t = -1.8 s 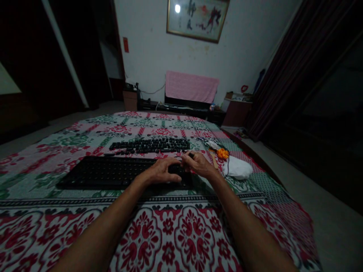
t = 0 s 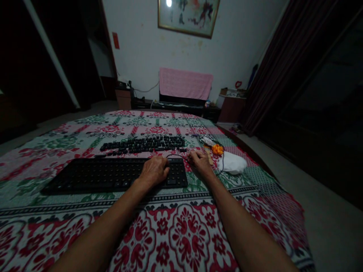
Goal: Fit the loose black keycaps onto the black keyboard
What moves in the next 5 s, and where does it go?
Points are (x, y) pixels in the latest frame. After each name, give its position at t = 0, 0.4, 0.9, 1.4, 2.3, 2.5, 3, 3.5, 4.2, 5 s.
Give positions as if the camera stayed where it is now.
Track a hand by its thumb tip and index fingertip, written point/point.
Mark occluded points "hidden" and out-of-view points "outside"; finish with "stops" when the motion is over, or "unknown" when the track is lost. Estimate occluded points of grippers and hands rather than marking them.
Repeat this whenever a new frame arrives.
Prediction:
black keycap: hidden hidden hidden (156, 157) (156, 159) (156, 159) (156, 157) (176, 150) (181, 150) (178, 151)
left hand: (168, 168)/(167, 166) (164, 169)/(167, 169) (164, 166)/(165, 164) (157, 160)/(157, 158) (157, 161)/(156, 160) (157, 161)/(156, 160) (157, 160)/(157, 157) (175, 153)/(177, 152) (177, 153)/(179, 150) (167, 152)/(167, 151)
right hand: (191, 151)/(189, 157) (191, 151)/(189, 156) (188, 156)/(184, 155) (190, 160)/(188, 161) (192, 162)/(190, 158) (192, 162)/(189, 160) (192, 156)/(190, 155) (189, 152)/(187, 146) (189, 152)/(187, 148) (192, 150)/(190, 145)

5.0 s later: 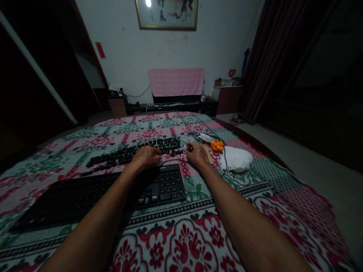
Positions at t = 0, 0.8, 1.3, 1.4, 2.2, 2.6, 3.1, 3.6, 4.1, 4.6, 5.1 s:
black keycap puller: (190, 149) (176, 160) (171, 171) (170, 173) (169, 183) (168, 181) (167, 184) (165, 187) (164, 183) (164, 191) (165, 183)
left hand: (159, 157)/(161, 156) (154, 190)/(156, 171) (154, 210)/(157, 168) stops
right hand: (188, 150)/(185, 145) (169, 170)/(168, 167) (164, 186)/(165, 179) (162, 190)/(163, 183) (163, 196)/(163, 194) (163, 193)/(163, 191) (163, 194)/(163, 193) (163, 196)/(160, 196) (161, 193)/(160, 188) (163, 201)/(159, 201) (161, 193)/(162, 190)

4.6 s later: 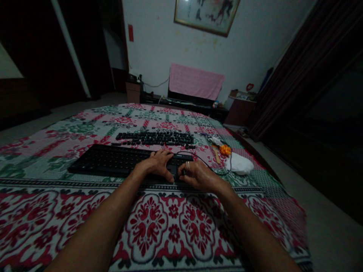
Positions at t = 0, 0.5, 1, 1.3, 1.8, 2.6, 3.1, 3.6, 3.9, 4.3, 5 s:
black keycap puller: (185, 172) (187, 165) (186, 166) (189, 163) (192, 148) (184, 155) (185, 153) (184, 152) (186, 152) (189, 151) (200, 153)
black keycap: hidden hidden hidden hidden hidden (177, 158) (177, 157) (175, 157) (177, 156) (172, 155) (176, 146)
left hand: (173, 183)/(173, 155) (173, 182)/(173, 155) (173, 182)/(174, 156) (173, 182)/(174, 155) (173, 182)/(174, 156) (173, 165)/(175, 164) (175, 162)/(176, 162) (173, 159)/(174, 160) (175, 160)/(177, 158) (169, 158)/(174, 157) (176, 147)/(178, 145)
right hand: (183, 178)/(180, 177) (183, 172)/(183, 170) (182, 172)/(182, 171) (184, 169)/(185, 168) (188, 155)/(188, 153) (180, 161)/(179, 159) (182, 157)/(180, 155) (181, 156)/(180, 153) (182, 155)/(181, 153) (183, 155)/(182, 152) (195, 152)/(195, 151)

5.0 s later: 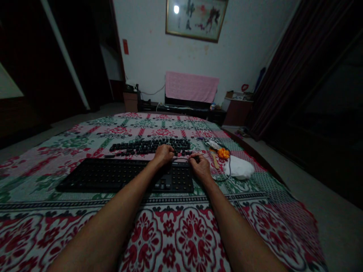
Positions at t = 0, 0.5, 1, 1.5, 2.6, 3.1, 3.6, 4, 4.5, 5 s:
black keycap puller: (196, 159) (197, 159) (197, 159) (197, 159) (176, 171) (175, 171) (175, 173) stops
left hand: (171, 154)/(173, 152) (173, 156)/(173, 156) (174, 155)/(174, 156) (168, 154)/(168, 155) (149, 165)/(150, 160) stops
right hand: (191, 158)/(191, 157) (192, 158)/(191, 157) (192, 158)/(191, 157) (191, 158)/(192, 157) (172, 180)/(169, 178) (170, 182)/(169, 177) (171, 183)/(168, 181) (173, 183)/(167, 183) (166, 175)/(166, 180) (166, 179)/(165, 183)

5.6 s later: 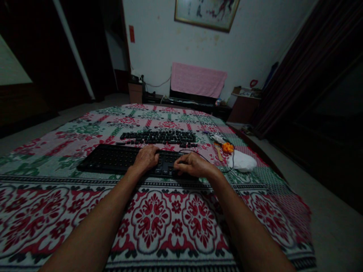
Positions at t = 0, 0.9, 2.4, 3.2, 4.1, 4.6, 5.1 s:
black keycap puller: (181, 163) (178, 162) (175, 160) (183, 150) (195, 145) (196, 148) (196, 148)
black keycap: hidden hidden hidden (171, 158) (164, 155) (172, 146) (174, 145)
left hand: (157, 154)/(159, 151) (157, 154)/(159, 151) (169, 176)/(168, 162) (172, 164)/(175, 162) (163, 159)/(167, 156) (172, 149)/(174, 146) (174, 149)/(176, 145)
right hand: (176, 167)/(174, 170) (174, 168)/(172, 170) (174, 168)/(172, 170) (175, 154)/(174, 156) (189, 145)/(187, 147) stops

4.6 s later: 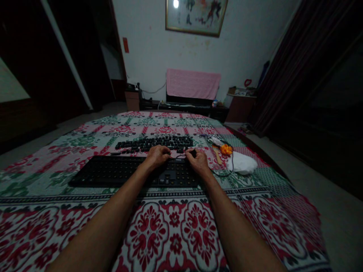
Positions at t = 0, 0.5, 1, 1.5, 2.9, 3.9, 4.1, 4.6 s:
black keycap puller: (192, 153) (192, 154) (193, 154) (192, 154) (192, 154) (173, 169) (172, 169) (167, 169)
left hand: (168, 156)/(171, 153) (171, 156)/(173, 151) (171, 154)/(172, 154) (172, 152)/(173, 150) (171, 151)/(171, 149) (158, 160)/(160, 158) stops
right hand: (187, 153)/(185, 154) (187, 153)/(185, 154) (188, 153)/(185, 154) (188, 153)/(185, 154) (187, 153)/(185, 154) (168, 177)/(164, 178) (168, 178)/(164, 180) (164, 176)/(162, 179)

